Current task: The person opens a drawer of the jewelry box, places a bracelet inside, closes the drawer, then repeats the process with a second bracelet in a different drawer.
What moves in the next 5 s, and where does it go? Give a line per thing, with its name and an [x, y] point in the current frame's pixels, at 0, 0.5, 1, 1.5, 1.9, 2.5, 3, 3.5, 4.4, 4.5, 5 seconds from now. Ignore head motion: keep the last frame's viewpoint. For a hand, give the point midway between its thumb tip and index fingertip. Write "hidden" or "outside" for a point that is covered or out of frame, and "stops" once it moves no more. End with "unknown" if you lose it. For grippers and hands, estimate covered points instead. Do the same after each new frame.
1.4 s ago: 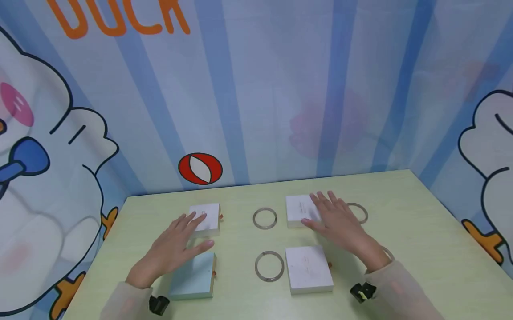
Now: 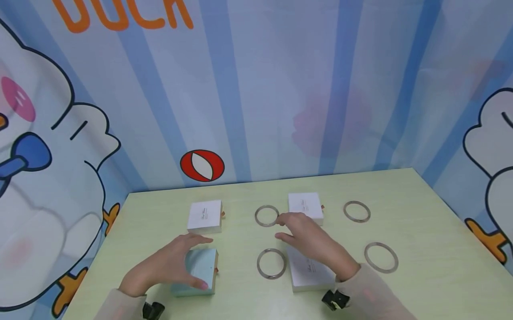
left hand: [214, 253] [213, 256] [213, 259] stops
right hand: [274, 224] [264, 232] [250, 244] [242, 254] [237, 259] [230, 261] [227, 263] [225, 264] [221, 264] stops

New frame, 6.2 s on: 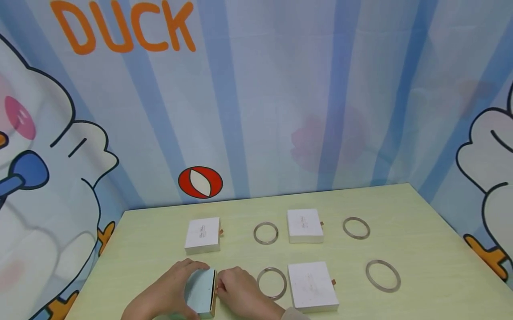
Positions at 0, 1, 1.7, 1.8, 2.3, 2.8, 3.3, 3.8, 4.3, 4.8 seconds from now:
right hand: [222, 281] [227, 281] [230, 281] [231, 281] [235, 281] stops

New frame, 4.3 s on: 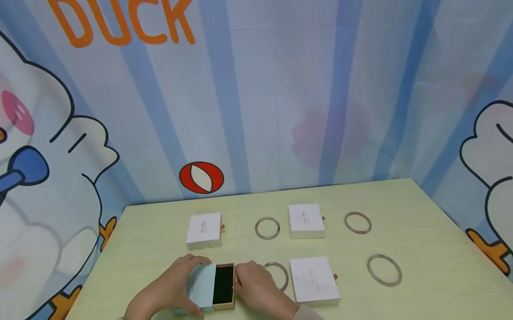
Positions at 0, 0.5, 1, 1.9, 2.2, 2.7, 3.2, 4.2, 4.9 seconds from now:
right hand: [239, 275] [240, 275] [241, 274] [242, 274] [242, 274] [245, 274] [246, 274] [248, 273] [250, 273]

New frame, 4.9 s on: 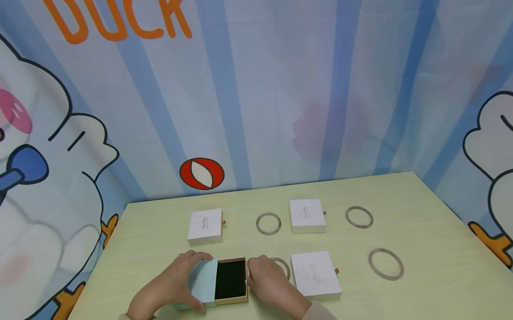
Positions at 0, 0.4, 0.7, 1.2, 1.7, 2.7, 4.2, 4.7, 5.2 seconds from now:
right hand: [251, 269] [252, 269] [254, 269] [254, 269] [254, 269] [254, 267] [265, 268] stops

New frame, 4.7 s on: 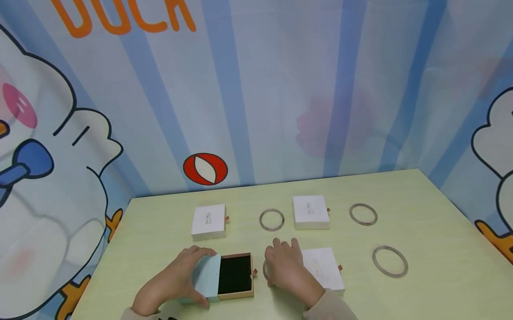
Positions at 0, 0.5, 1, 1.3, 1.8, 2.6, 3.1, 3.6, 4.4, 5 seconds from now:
silver bangle bracelet: [276, 269] [276, 269] [276, 269] [276, 269] [274, 268] [272, 266] [269, 264] [263, 262] [250, 268] [245, 269]
right hand: [269, 265] [269, 266] [270, 265] [270, 266] [268, 266] [267, 264] [263, 262] [256, 260] [244, 267] [239, 268]

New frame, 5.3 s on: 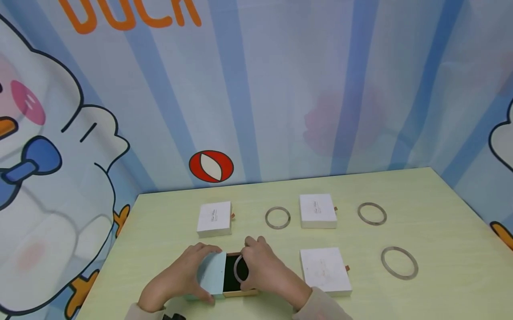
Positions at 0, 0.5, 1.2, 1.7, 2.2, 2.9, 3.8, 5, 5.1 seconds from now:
right hand: [243, 267] [240, 266] [236, 268] [236, 269] [236, 270] [235, 268] [243, 248] [258, 258] [258, 259]

